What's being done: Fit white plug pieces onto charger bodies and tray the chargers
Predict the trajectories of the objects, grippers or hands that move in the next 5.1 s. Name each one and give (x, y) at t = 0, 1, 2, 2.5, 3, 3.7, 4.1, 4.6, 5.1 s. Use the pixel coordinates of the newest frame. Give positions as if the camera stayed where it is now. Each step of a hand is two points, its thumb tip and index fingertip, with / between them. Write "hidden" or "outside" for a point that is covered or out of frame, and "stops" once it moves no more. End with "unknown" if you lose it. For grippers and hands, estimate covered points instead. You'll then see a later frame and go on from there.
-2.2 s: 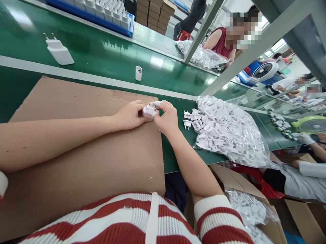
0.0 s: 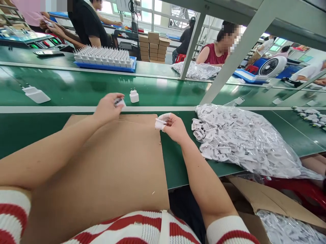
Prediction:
white charger body: (120, 103) (148, 132) (150, 132) (145, 114) (130, 109) (111, 103) stops
white two-pin plug piece: (159, 123) (165, 123) (155, 127) (146, 110) (132, 105) (109, 97) stops
left hand: (122, 103)/(121, 96) (150, 137)/(150, 132) (151, 136)/(147, 135) (147, 117)/(144, 115) unknown
right hand: (156, 128)/(160, 120) (158, 126)/(154, 121) (155, 131)/(149, 130) (150, 123)/(154, 113) (145, 134)/(147, 124) (146, 130)/(148, 122) (148, 127)/(149, 122) (149, 131)/(150, 124) (152, 133)/(154, 125)

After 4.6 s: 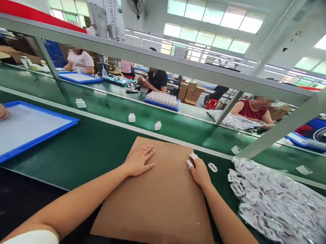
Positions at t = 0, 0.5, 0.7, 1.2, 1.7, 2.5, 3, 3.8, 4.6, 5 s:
white charger body: (236, 150) (236, 150) (236, 150) (236, 150) (236, 150) (236, 150) (236, 150) (196, 144) (189, 166) (188, 166)
white two-pin plug piece: (212, 167) (212, 167) (212, 167) (212, 167) (213, 159) (204, 165) (194, 166) (210, 154) (191, 162) (190, 162)
left hand: (155, 164)/(156, 150) (155, 165)/(157, 154) (154, 165)/(157, 154) (147, 146)/(145, 139) (143, 143)/(139, 138) (148, 144)/(142, 136) (179, 135)/(173, 126) (194, 148)/(193, 144) (194, 169)/(188, 168) (193, 169)/(187, 168)
right hand: (190, 161)/(190, 155) (191, 163)/(192, 156) (192, 162)/(191, 156) (193, 158)/(191, 155) (212, 161)/(209, 157) (200, 167)/(197, 160) (196, 170)/(190, 167) (211, 154)/(207, 152) (196, 165)/(189, 159) (196, 164)/(190, 160)

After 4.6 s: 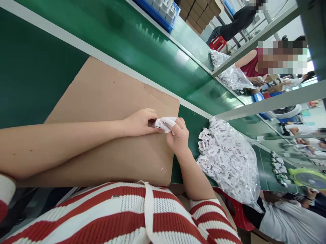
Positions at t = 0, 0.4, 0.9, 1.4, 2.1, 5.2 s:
white charger body: (158, 125) (157, 125) (156, 125) (162, 135) (146, 57) hidden
white two-pin plug piece: (161, 123) (160, 123) (159, 124) (165, 129) (145, 50) hidden
left hand: (164, 131)/(157, 127) (163, 131)/(156, 127) (162, 131)/(154, 128) (159, 130)/(161, 124) (146, 67)/(139, 50) (157, 132)/(157, 130)
right hand: (167, 127)/(160, 119) (168, 126)/(161, 120) (168, 126)/(160, 123) (157, 125)/(173, 110) (152, 125)/(163, 110) unknown

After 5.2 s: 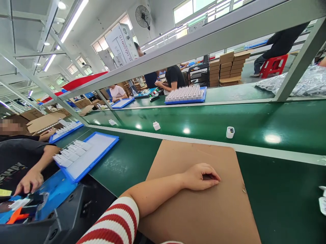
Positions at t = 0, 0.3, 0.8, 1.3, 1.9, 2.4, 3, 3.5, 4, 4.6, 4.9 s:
white charger body: (230, 132) (230, 132) (230, 132) (230, 132) (230, 132) (230, 132) (197, 129) (209, 172) (202, 171) (204, 172) (205, 173)
white two-pin plug piece: hidden hidden hidden hidden (273, 174) (234, 168) (226, 172) (220, 168) (207, 169) (209, 169) (209, 169)
left hand: (219, 184)/(220, 182) (220, 184)/(221, 183) (220, 182)/(220, 182) (219, 173)/(221, 174) (219, 176)/(222, 177) (208, 144)/(206, 141) (199, 130)/(196, 128) (220, 179)/(216, 164) (218, 177)/(214, 174) (218, 177)/(215, 172) (215, 177)/(212, 171)

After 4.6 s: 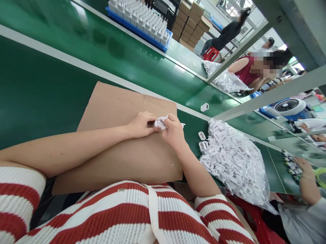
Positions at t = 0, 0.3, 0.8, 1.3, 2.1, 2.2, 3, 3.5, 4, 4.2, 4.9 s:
white charger body: (158, 124) (158, 124) (156, 127) (156, 123) (158, 128) (157, 129) (146, 107) (126, 73) (39, 37) stops
white two-pin plug piece: (161, 122) (157, 119) (151, 116) (150, 114) (156, 117) (155, 117) (141, 100) (123, 68) (42, 29) stops
white charger body: (205, 107) (205, 107) (205, 107) (205, 107) (205, 107) (205, 107) (205, 107) (205, 107) (183, 84) (192, 108) (163, 124)
white two-pin plug piece: (183, 125) (183, 125) (183, 125) (183, 125) (183, 125) (183, 125) (179, 126) (174, 123) (177, 117) (181, 115) (174, 118)
left hand: (160, 129)/(157, 126) (158, 129)/(155, 125) (159, 123)/(160, 123) (162, 120)/(163, 120) (156, 133)/(168, 113) (157, 136)/(169, 115) (155, 112)/(149, 96) (134, 78)/(128, 60) (163, 87)/(161, 86) (164, 108)/(163, 104) (164, 130)/(162, 125)
right hand: (165, 127)/(161, 129) (162, 129)/(159, 127) (153, 131)/(155, 114) (159, 129)/(157, 113) (161, 132)/(170, 116) (162, 135)/(170, 118) (173, 131)/(178, 118) (174, 126)/(170, 121) (175, 119)/(178, 106) (179, 117)/(180, 107) (175, 117)/(172, 114)

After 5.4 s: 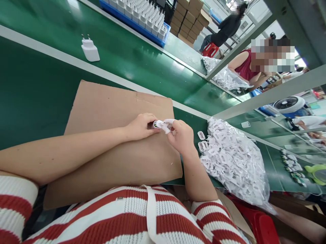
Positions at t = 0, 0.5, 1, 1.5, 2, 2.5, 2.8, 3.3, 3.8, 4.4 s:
white charger body: (157, 125) (156, 125) (156, 124) (156, 124) (156, 125) (160, 131) (160, 131) (156, 131) (141, 117) (96, 80)
white two-pin plug piece: (161, 124) (160, 123) (160, 121) (160, 122) (161, 120) (163, 119) (168, 118) (165, 117) (156, 101) (130, 72)
left hand: (162, 130)/(159, 126) (161, 130)/(158, 128) (161, 130)/(158, 127) (161, 130)/(158, 126) (162, 128)/(158, 125) (164, 137)/(166, 127) (163, 142)/(166, 119) (162, 142)/(165, 119) (157, 112)/(154, 104) (141, 82)/(124, 66)
right hand: (168, 129)/(166, 124) (164, 127)/(159, 123) (166, 126)/(161, 122) (168, 127)/(162, 123) (161, 122)/(166, 111) (162, 135)/(169, 120) (163, 134)/(172, 120) (161, 133)/(169, 120) (155, 134)/(162, 120) (163, 126)/(163, 119)

